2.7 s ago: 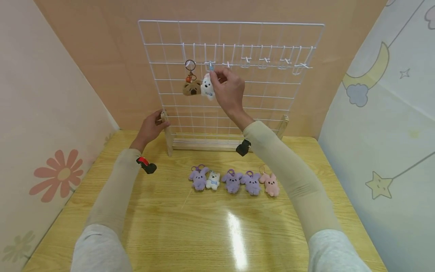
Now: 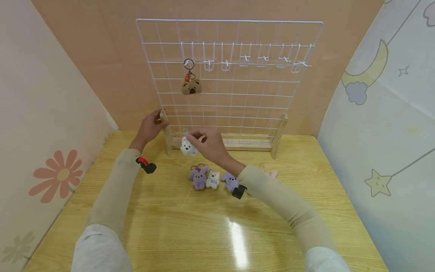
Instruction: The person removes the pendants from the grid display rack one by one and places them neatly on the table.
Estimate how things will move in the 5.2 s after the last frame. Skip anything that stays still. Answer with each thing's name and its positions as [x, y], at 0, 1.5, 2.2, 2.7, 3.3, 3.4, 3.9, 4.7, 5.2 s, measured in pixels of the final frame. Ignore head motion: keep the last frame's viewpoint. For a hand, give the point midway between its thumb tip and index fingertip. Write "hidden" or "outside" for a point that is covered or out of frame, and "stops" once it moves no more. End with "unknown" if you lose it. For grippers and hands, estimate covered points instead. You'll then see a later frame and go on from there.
white plush dog keychain: [188, 147] [181, 175] [180, 180] stops
right hand: [189, 137] [182, 166] [181, 172] [183, 171] [184, 171] [184, 171] [186, 169] [188, 143] [192, 119]

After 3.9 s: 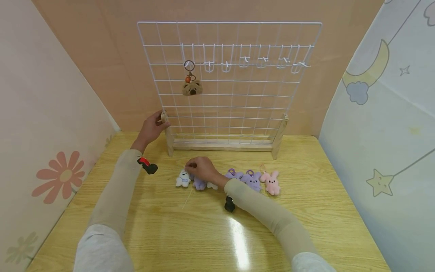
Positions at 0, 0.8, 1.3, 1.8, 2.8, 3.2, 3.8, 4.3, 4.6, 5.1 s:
brown plush capybara keychain: [192, 88] [192, 88] [192, 88] [192, 88] [192, 88] [191, 88] [189, 89] [190, 90] [189, 92] [187, 97]
right hand: [187, 169] [189, 144] [192, 120] [196, 94] [194, 68] [193, 65] [193, 64] [194, 65] [193, 66] [191, 71]

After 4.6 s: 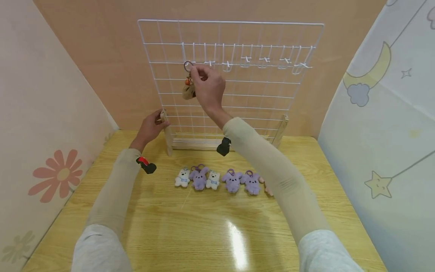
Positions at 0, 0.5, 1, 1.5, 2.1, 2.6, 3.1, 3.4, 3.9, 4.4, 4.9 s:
brown plush capybara keychain: [189, 91] [187, 96] [185, 107] [187, 126] [184, 142] [179, 152] [174, 160] [171, 165] [167, 172] [164, 178] [163, 178]
right hand: [193, 66] [191, 71] [187, 85] [187, 107] [184, 127] [180, 139] [174, 148] [172, 154] [167, 162] [163, 169] [166, 166]

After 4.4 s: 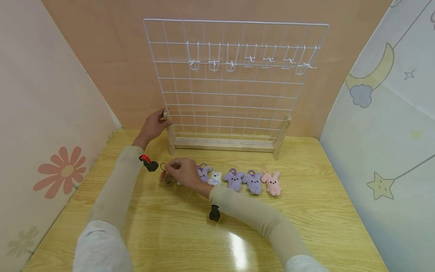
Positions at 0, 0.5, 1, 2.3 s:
right hand: [166, 168] [169, 165] [173, 162] [179, 160]

